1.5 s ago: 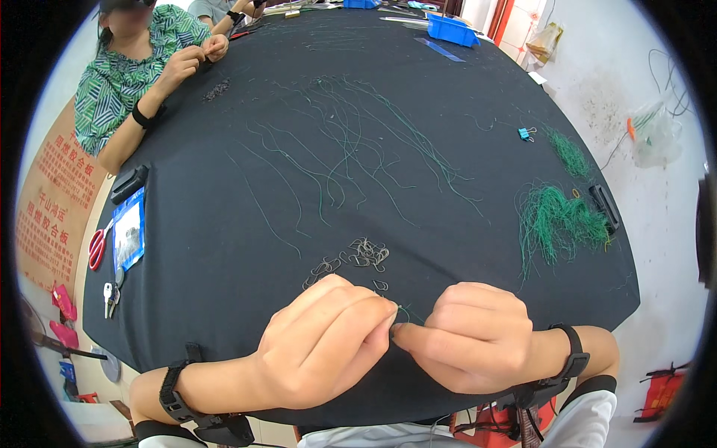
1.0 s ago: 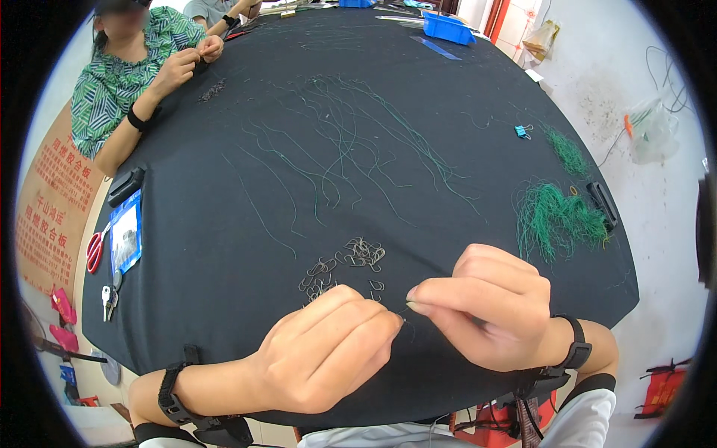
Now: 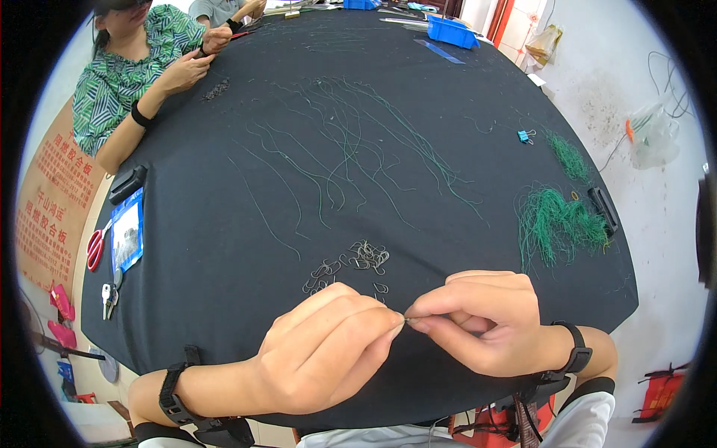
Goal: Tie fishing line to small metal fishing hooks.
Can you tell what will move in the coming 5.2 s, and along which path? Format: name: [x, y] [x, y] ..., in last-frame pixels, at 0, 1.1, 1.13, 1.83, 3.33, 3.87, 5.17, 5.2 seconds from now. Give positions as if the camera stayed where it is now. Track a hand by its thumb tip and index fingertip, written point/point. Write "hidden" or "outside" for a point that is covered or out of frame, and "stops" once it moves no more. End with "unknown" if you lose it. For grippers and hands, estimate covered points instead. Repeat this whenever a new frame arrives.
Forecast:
left hand: [385, 320]/[393, 316] [375, 317]/[383, 309] [376, 318]/[384, 311] [379, 322]/[385, 315] [383, 330]/[398, 317] [389, 336]/[401, 330] [380, 327]/[393, 323] [380, 328]/[394, 324]
right hand: [420, 325]/[415, 310] [422, 309]/[428, 302] [421, 308]/[427, 301] [411, 325]/[410, 314] [449, 333]/[434, 303] [417, 321]/[414, 311] [430, 318]/[420, 301] [426, 312]/[419, 299]

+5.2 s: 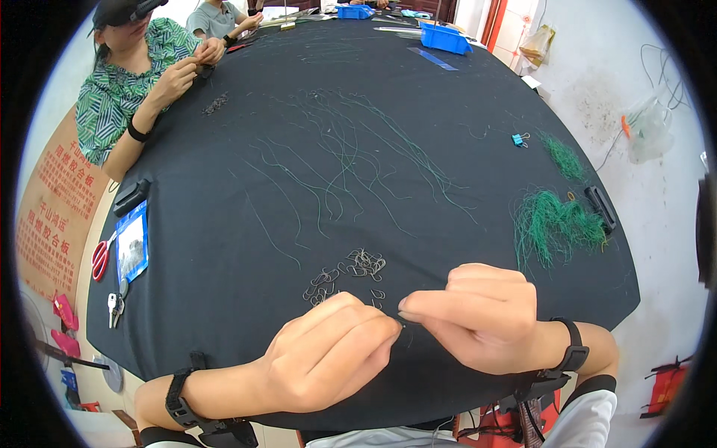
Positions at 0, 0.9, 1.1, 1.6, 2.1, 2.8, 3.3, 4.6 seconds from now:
green fishing line strand: [403, 323] [407, 341] [400, 335] [410, 323] [413, 326] [407, 335] [407, 324] [409, 333]
right hand: [423, 314]/[414, 301] [409, 330]/[401, 323] [405, 337]/[400, 329] [428, 359]/[409, 333] [425, 318]/[419, 301] [407, 332]/[402, 321] [436, 353]/[413, 333] [427, 322]/[419, 306]

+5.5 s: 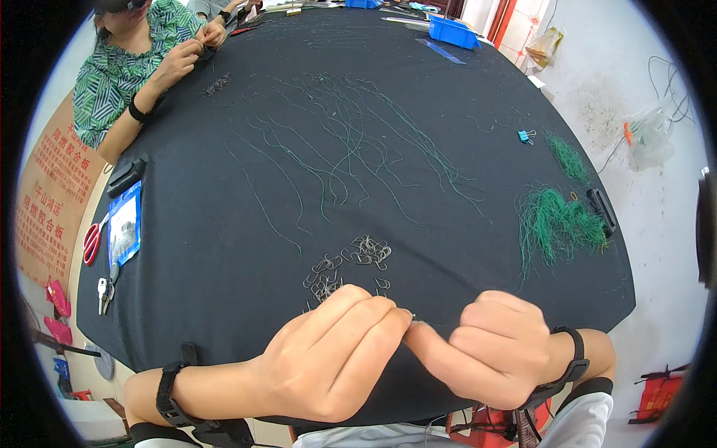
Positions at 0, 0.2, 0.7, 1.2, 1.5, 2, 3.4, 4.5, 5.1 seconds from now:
small metal fishing hook: [412, 316] [413, 319] [413, 330] [410, 328] [410, 330] [404, 320] [416, 310] hidden hidden
green fishing line strand: [418, 320] [415, 317] [414, 341] [409, 342] [407, 342] [404, 318] [399, 341] [407, 327] [405, 354]
left hand: [381, 322]/[399, 313] [385, 326]/[398, 318] [399, 332]/[398, 326] [389, 319]/[395, 318] [389, 327]/[394, 323] [385, 314]/[392, 309] [392, 336]/[401, 322] [392, 332]/[394, 322] [392, 312]/[396, 307]
right hand: [447, 359]/[423, 331] [449, 325]/[433, 305] [415, 320]/[405, 322] [399, 323]/[386, 327] [397, 320]/[388, 314] [412, 330]/[417, 317] [435, 296]/[425, 309] [419, 325]/[422, 317] [423, 299]/[415, 306]

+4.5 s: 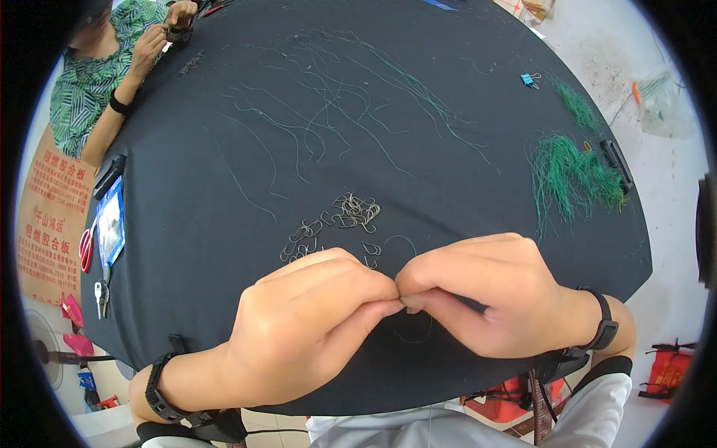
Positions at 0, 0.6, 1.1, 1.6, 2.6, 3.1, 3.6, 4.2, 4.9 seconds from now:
small metal fishing hook: hidden hidden hidden hidden [376, 256] [387, 266] [397, 276] [397, 289] [395, 286]
green fishing line strand: [403, 305] [401, 338] [399, 276] [442, 182] [465, 170] [492, 186] [493, 192] [494, 196] [496, 188]
left hand: [386, 310]/[386, 299] [383, 287]/[388, 280] [379, 276]/[385, 273] [375, 263]/[377, 264] [367, 260]/[369, 257] [375, 277]/[374, 270] [372, 277]/[384, 265] [375, 283]/[381, 275] [374, 290]/[380, 283]
right hand: [418, 302]/[420, 292] [421, 269]/[411, 277] [454, 220]/[442, 243] [558, 79]/[527, 68] [577, 78]/[561, 74] [399, 295]/[401, 275] [419, 279]/[414, 280] [424, 293]/[417, 294] [420, 284]/[414, 302]

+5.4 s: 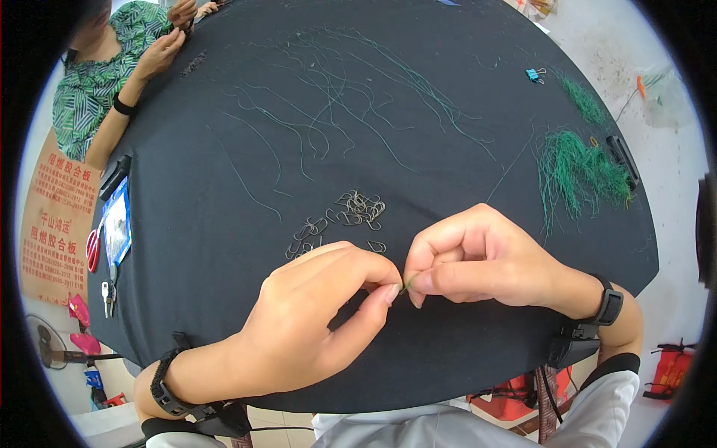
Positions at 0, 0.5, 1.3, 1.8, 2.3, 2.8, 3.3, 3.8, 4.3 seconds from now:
small metal fishing hook: [403, 287] [407, 287] [392, 269] [392, 273] [387, 258] [235, 136] [206, 113] [194, 103] hidden
green fishing line strand: [501, 181] [504, 180] [504, 176] [499, 181] [497, 186] [277, 199] [174, 174] [190, 175] [197, 190]
left hand: [381, 292]/[388, 285] [385, 294]/[398, 285] [376, 279]/[384, 260] [371, 275]/[375, 267] [368, 262]/[373, 249] [227, 140]/[233, 139] [172, 107]/[176, 107] [189, 102]/[188, 103] [180, 102]/[179, 100]
right hand: [424, 284]/[416, 302] [432, 283]/[420, 301] [415, 272]/[405, 291] [415, 278]/[401, 289] [412, 277]/[401, 289] [416, 241]/[423, 251] [287, 245]/[303, 259] [263, 270]/[277, 264] [348, 274]/[342, 266]

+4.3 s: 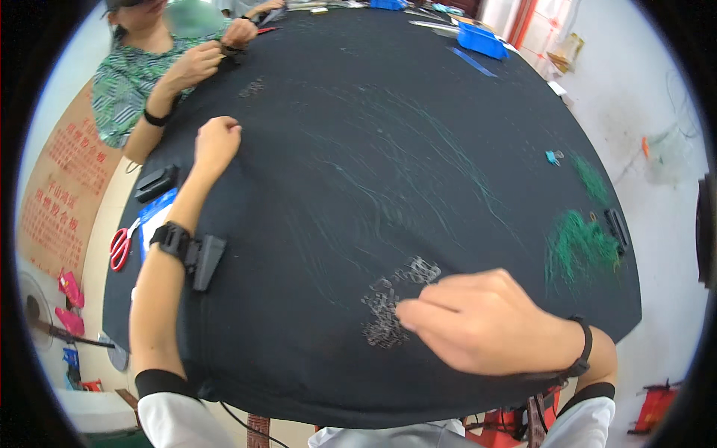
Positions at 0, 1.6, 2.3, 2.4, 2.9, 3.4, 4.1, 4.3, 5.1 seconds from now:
green fishing line strand: hidden hidden hidden hidden [540, 216] [479, 272] [440, 300] stops
left hand: [234, 127]/[232, 125] [365, 251]/[374, 240] [363, 254]/[375, 240] [366, 252]/[374, 238] [373, 250]/[381, 238] [403, 277]/[413, 256] [418, 300]/[428, 287] [419, 308]/[433, 285] [413, 307]/[419, 301]
right hand: [419, 320]/[418, 315] [528, 268]/[527, 258] [547, 236]/[544, 225] [543, 226]/[541, 210] [548, 208]/[547, 208] [490, 274]/[493, 268] [460, 303]/[458, 301] [459, 303]/[456, 304] [454, 308]/[458, 307]

